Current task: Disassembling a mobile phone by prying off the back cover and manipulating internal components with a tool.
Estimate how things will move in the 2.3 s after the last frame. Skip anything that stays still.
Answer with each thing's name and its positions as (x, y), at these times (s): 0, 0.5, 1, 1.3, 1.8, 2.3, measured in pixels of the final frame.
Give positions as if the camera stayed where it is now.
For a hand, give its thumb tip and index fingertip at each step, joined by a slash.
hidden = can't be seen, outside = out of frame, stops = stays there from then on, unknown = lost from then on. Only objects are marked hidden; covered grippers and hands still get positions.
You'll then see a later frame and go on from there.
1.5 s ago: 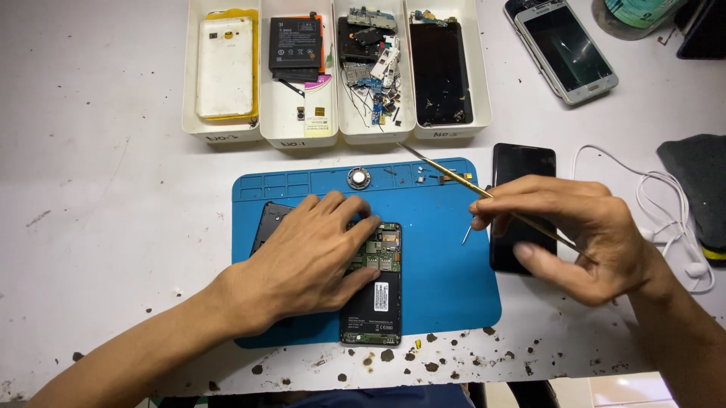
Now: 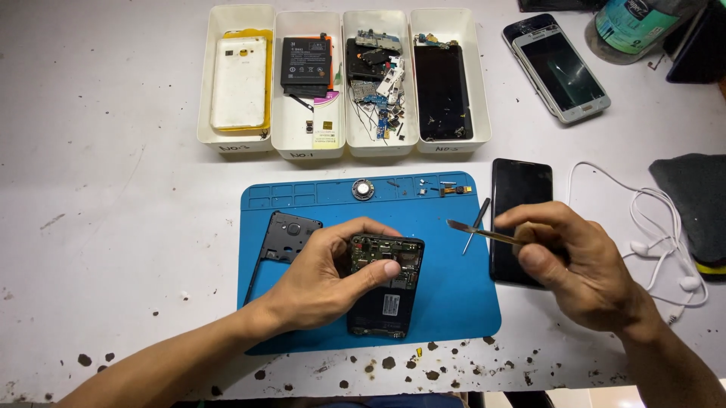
metal pry tool with flat blade: (505, 238) (487, 258) (474, 254) (465, 254) (470, 255) (445, 253)
left hand: (397, 267)/(404, 245) (398, 273)/(411, 251) (398, 276)/(411, 257) stops
right hand: (527, 254)/(501, 226) (494, 268)/(467, 239) (484, 270)/(458, 239) (475, 274)/(445, 238) (486, 276)/(454, 236) (459, 275)/(424, 239)

